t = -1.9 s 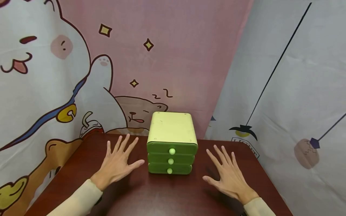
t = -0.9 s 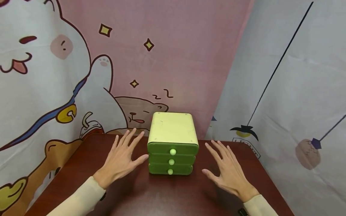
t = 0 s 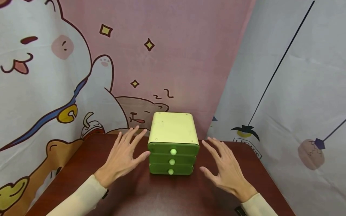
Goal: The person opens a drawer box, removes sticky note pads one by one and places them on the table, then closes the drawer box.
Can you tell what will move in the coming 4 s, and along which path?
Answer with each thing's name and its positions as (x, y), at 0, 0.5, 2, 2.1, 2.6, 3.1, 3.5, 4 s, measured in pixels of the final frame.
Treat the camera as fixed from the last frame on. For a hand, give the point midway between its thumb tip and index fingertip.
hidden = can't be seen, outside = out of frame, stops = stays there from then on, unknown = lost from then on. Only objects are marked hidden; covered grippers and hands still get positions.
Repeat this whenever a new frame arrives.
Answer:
left hand: (151, 142) (153, 141) (162, 136) (162, 136) (164, 134) (166, 132) unknown
right hand: (206, 154) (203, 155) (192, 162) (191, 163) (186, 164) (182, 163) (179, 162) (176, 161)

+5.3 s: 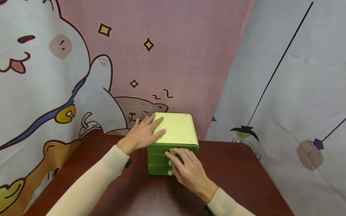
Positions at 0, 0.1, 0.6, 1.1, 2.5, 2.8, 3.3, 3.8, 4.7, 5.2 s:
green plastic drawer with round knob: (170, 149) (170, 149) (170, 150) (170, 150) (170, 151) (170, 152) (170, 152) (170, 152) (171, 155) (172, 156)
right hand: (173, 158) (173, 157) (174, 156) (175, 156) (174, 157) (174, 158) (174, 158) (174, 160) (174, 163) (174, 166)

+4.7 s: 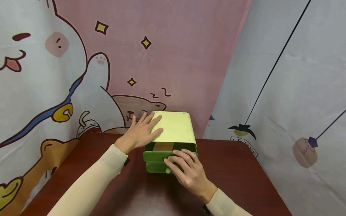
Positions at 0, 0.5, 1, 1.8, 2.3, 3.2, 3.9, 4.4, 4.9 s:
green plastic drawer with round knob: (169, 153) (169, 154) (169, 155) (171, 158) (171, 161) (170, 162) (174, 158) stops
right hand: (171, 161) (172, 164) (172, 165) (172, 172) (172, 176) (172, 180) (176, 176) (176, 177) (176, 181)

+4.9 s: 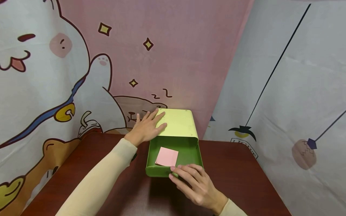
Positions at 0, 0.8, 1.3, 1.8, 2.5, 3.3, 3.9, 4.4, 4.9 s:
right hand: (177, 181) (177, 187) (176, 190) (177, 191) (176, 190) (175, 184) (176, 176) (178, 168) (179, 162)

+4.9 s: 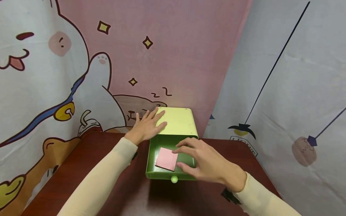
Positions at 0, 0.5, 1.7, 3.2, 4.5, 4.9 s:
right hand: (179, 161) (176, 154) (165, 158) (164, 162) (166, 162) (166, 159)

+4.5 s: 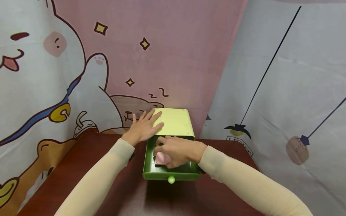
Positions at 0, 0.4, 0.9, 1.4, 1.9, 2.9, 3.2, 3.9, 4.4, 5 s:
pink sticky note pad: (163, 158) (163, 157) (163, 156) (165, 154) (169, 149) (174, 143) (176, 141) (182, 139) (187, 138) (193, 136)
right hand: (164, 162) (164, 160) (164, 158) (165, 157) (169, 154) (175, 146) (177, 145) (184, 141) (189, 140) (196, 138)

